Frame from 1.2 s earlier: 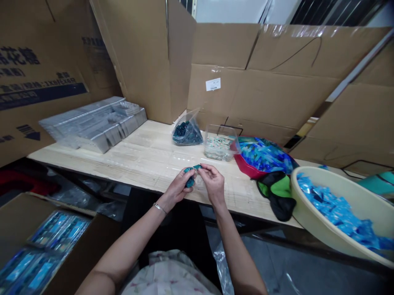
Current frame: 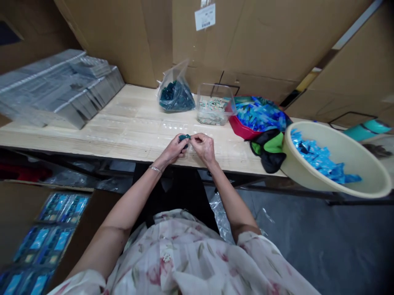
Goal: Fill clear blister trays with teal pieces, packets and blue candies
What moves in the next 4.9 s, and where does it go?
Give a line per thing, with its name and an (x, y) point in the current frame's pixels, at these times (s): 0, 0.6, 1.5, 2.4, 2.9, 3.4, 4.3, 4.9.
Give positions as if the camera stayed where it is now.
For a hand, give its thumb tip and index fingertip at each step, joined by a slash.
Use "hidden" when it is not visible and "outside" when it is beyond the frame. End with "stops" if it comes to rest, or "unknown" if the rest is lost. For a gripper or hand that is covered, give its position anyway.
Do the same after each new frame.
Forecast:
handful of teal pieces: (183, 139) (184, 144) (180, 145) (168, 150) (159, 153) (145, 157) (117, 139) (112, 141)
teal piece: hidden hidden hidden hidden hidden (191, 170) (119, 131) (115, 132)
right hand: (193, 139)/(190, 140) (194, 144)/(191, 144) (189, 146)/(186, 139) (387, 123)/(369, 130) (219, 182)/(210, 178) (194, 173)/(192, 167) (131, 133)/(131, 129) (128, 131)/(127, 129)

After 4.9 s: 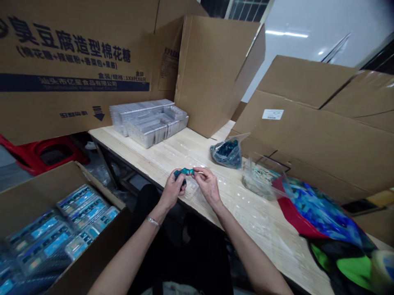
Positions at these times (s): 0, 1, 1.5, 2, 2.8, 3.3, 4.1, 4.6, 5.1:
handful of teal pieces: (180, 176) (180, 177) (180, 180) (181, 182) (185, 171) (169, 144) (173, 146) (172, 148) (164, 147)
teal piece: hidden hidden hidden hidden (193, 167) (191, 145) (181, 142) stops
teal piece: hidden hidden hidden hidden hidden hidden hidden (177, 146) (186, 137)
left hand: (187, 173)/(186, 173) (186, 175)/(185, 174) (186, 179)/(185, 177) (187, 182)/(187, 181) (189, 167)/(188, 168) (172, 141)/(172, 142) (176, 144)/(176, 147) (175, 148)/(176, 149) (170, 143)/(169, 146)
right hand: (194, 173)/(193, 170) (194, 175)/(192, 176) (195, 179)/(192, 181) (196, 179)/(194, 181) (197, 168)/(197, 164) (190, 146)/(189, 144) (180, 143)/(177, 139) (178, 144)/(177, 144) (186, 137)/(185, 137)

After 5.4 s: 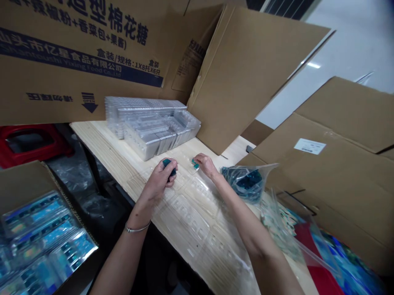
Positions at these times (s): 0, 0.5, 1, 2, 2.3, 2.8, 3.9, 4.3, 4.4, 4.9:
teal piece: hidden hidden hidden hidden hidden (192, 152) (196, 167) hidden hidden hidden
left hand: (178, 162)/(176, 166) (176, 161)/(175, 165) (177, 161)/(176, 166) (181, 168)/(180, 167) (179, 170)/(179, 168) (172, 163)/(171, 164) (173, 163)/(172, 165) (169, 159)/(174, 162) stops
right hand: (194, 161)/(191, 163) (192, 162)/(190, 162) (196, 161)/(192, 160) (176, 166)/(174, 163) (176, 170)/(171, 166) (195, 151)/(196, 152) (192, 158)/(188, 160) (185, 155)/(183, 154) (179, 157)/(176, 155) (176, 158)/(176, 158)

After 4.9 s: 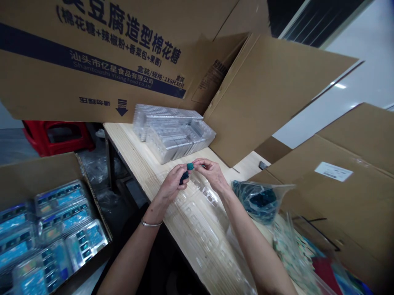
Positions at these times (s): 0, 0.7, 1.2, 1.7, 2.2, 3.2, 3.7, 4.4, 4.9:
handful of teal pieces: (184, 176) (183, 174) (178, 172) (180, 173) (176, 172) (179, 170) (181, 171) (173, 167) (172, 169)
teal piece: (190, 166) (190, 167) (207, 175) (206, 176) hidden hidden hidden hidden hidden
teal piece: hidden hidden hidden hidden hidden (186, 167) (187, 169) (200, 163) (205, 168)
left hand: (188, 167)/(190, 167) (189, 168)/(189, 170) (182, 163)/(183, 165) (184, 164)/(184, 165) (176, 161)/(181, 163) (185, 170)/(185, 165) (185, 171)/(187, 166) (181, 164)/(180, 163) (171, 158)/(176, 159)
right hand: (195, 166)/(194, 166) (194, 169)/(192, 165) (203, 162)/(199, 162) (202, 164)/(198, 164) (187, 165)/(186, 164) (190, 167)/(186, 167) (191, 167)/(187, 166) (197, 158)/(194, 157) (193, 160)/(191, 157)

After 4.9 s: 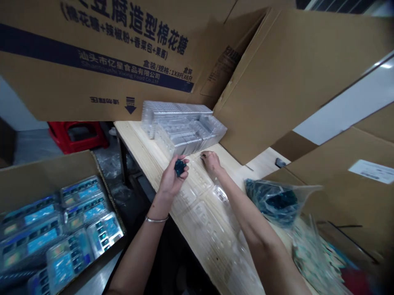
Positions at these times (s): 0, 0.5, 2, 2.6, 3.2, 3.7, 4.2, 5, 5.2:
handful of teal pieces: (180, 167) (184, 170) (183, 205) (194, 213) (170, 196) (160, 205) (165, 202) (179, 198) (185, 188)
teal piece: hidden hidden (196, 203) (206, 214) (202, 179) (192, 164) stops
left hand: (179, 156)/(184, 158) (180, 159)/(185, 159) (199, 209)/(195, 199) (210, 221)/(205, 214) (187, 200)/(183, 194) (174, 204)/(174, 202) (168, 186)/(175, 191) (193, 192)/(192, 186) (199, 189)/(194, 180)
right hand: (202, 157)/(200, 155) (191, 168)/(189, 163) (204, 203)/(199, 205) (213, 224)/(206, 211) (203, 182)/(202, 178) (192, 163)/(189, 163) (190, 167)/(187, 164) (198, 189)/(196, 179) (203, 188)/(200, 180)

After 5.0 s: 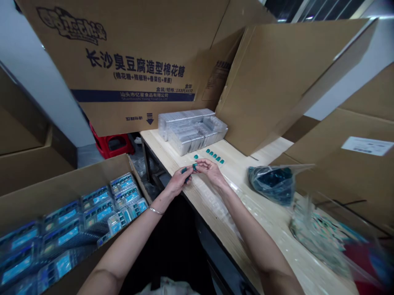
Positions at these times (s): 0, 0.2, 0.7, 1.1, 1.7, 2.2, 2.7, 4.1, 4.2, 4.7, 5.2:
handful of teal pieces: (185, 174) (190, 169) (195, 171) (194, 171) (192, 168) (181, 169) (175, 172) (183, 185) (183, 184) (205, 198) (229, 213)
teal piece: (195, 166) (197, 165) (200, 167) (199, 170) (199, 168) (203, 158) (199, 160) stops
left hand: (193, 169)/(195, 167) (198, 168)/(197, 164) (202, 172)/(203, 170) (200, 171)/(201, 173) (199, 168)/(198, 170) (190, 166)/(191, 169) (184, 170)/(185, 172) (192, 177)/(194, 179) (192, 175)/(194, 177) unknown
right hand: (197, 167)/(197, 162) (200, 166)/(200, 163) (203, 168)/(202, 163) (204, 170)/(201, 164) (202, 170)/(200, 166) (204, 157)/(204, 157) (200, 159)/(198, 160) (194, 178)/(191, 176) (197, 178)/(192, 176) outside unknown

